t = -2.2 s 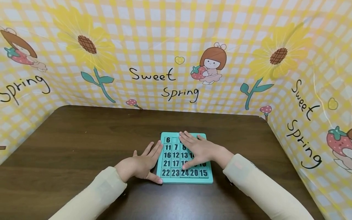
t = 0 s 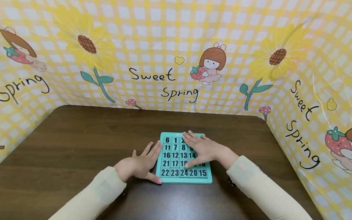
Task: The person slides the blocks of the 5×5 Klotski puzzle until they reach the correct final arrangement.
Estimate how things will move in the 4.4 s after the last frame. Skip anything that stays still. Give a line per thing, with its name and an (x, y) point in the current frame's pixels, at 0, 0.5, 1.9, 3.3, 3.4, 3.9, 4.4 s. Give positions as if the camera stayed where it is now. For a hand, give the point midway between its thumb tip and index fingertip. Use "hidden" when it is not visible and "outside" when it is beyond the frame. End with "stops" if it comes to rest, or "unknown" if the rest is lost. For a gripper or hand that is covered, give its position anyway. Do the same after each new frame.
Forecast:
number 3 tile: hidden (199, 141) (191, 141) stops
right hand: (178, 149) (192, 149) (191, 155) unknown

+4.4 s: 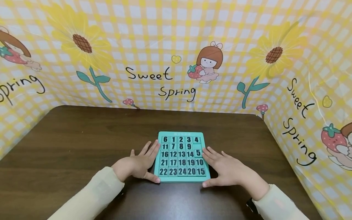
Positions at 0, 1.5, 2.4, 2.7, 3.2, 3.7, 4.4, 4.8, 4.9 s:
number 10 tile: (200, 163) (200, 162) (198, 154) stops
number 15 tile: (201, 172) (201, 172) (201, 172) (201, 172) (201, 172) (199, 163) stops
right hand: (195, 167) (198, 176) (196, 168) (198, 179) (199, 191) (196, 182) (186, 188) (188, 189) unknown

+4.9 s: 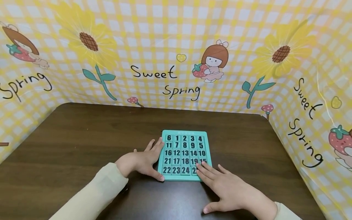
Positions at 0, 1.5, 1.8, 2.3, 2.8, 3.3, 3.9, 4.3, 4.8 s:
number 24 tile: (185, 170) (188, 171) (193, 171) (194, 171) hidden hidden hidden hidden hidden
number 23 tile: (176, 170) (176, 170) (176, 170) (176, 170) (179, 170) (182, 170) (184, 171) hidden hidden

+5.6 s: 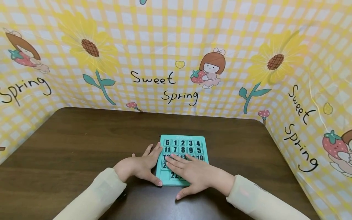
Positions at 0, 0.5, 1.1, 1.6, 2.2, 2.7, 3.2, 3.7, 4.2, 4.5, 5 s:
number 21 tile: (166, 166) (166, 170) (165, 175) stops
number 16 tile: (166, 158) (166, 158) (166, 157) (167, 158) (166, 162) (166, 166) stops
number 11 tile: (167, 150) (167, 150) (167, 150) (167, 150) (167, 150) (167, 150) (167, 151) (167, 157) stops

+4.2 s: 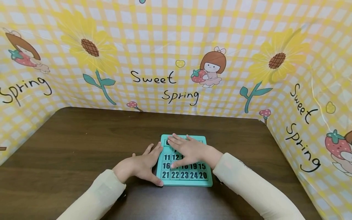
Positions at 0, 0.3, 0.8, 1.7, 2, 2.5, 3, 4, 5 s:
number 1 tile: (176, 143) (176, 143) (176, 143) (173, 142) (173, 142) (168, 142) stops
number 2 tile: (184, 143) (184, 143) (184, 143) hidden hidden hidden (184, 142) hidden (176, 142)
number 6 tile: (168, 142) hidden hidden (167, 150) stops

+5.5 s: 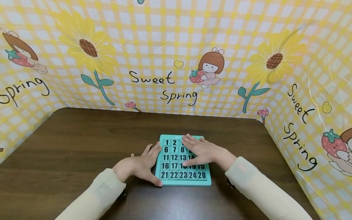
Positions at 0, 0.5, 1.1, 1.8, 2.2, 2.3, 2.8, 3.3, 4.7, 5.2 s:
number 10 tile: hidden hidden (200, 158) (200, 158) (200, 158) (200, 158) (200, 158) (200, 158) (199, 152) (198, 150)
right hand: (176, 150) (184, 148) unknown

